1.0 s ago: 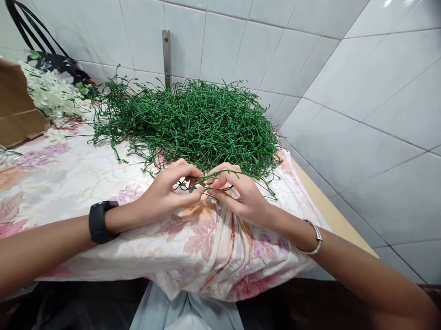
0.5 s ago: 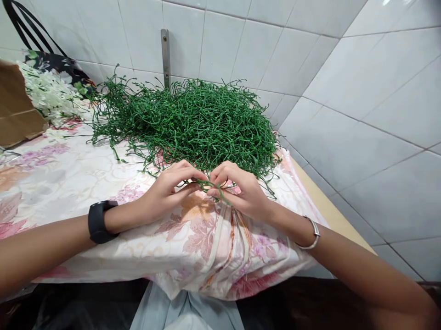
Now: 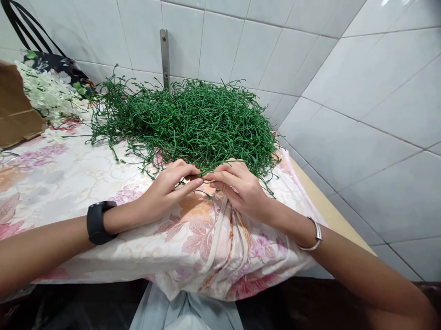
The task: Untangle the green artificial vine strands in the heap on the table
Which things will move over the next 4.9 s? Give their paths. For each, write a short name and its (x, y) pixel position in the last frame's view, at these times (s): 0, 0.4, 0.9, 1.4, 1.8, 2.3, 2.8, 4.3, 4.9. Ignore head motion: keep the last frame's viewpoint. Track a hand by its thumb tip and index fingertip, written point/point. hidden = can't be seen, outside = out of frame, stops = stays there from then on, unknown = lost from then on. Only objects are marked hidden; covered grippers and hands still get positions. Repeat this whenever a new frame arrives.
green artificial vine strand: (201, 180) (206, 186) (205, 185) (209, 194) (203, 178) (200, 174) stops
left hand: (201, 182)/(202, 180) (202, 186)/(205, 186) (203, 188)/(204, 189) (202, 194)/(200, 201) (195, 179)/(197, 181) (196, 172)/(200, 174) (200, 174)/(201, 172) (203, 182)/(199, 179) (203, 186)/(201, 175)
right hand: (215, 182)/(208, 179) (211, 187)/(206, 188) (210, 192)/(207, 192) (214, 196)/(213, 203) (229, 174)/(225, 181) (240, 162)/(236, 146) (215, 187)/(211, 181) (210, 189)/(209, 181) (224, 169)/(216, 167)

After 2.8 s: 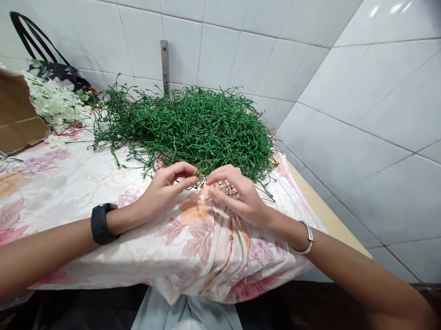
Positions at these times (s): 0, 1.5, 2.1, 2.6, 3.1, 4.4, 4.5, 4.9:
green artificial vine strand: (198, 179) (197, 182) (197, 181) (191, 184) (192, 184) (189, 199) (189, 204) (201, 194)
left hand: (199, 179)/(199, 177) (202, 187)/(197, 183) (202, 190)/(199, 180) (204, 190)/(206, 181) (198, 191)/(205, 182) (197, 196)/(201, 196) (198, 199)/(200, 199) (199, 196)/(197, 203)
right hand: (213, 192)/(210, 185) (208, 193)/(207, 186) (222, 174)/(214, 171) (208, 196)/(208, 182) (216, 189)/(214, 192) (213, 192)/(208, 198) (213, 192)/(209, 200) (219, 183)/(215, 188)

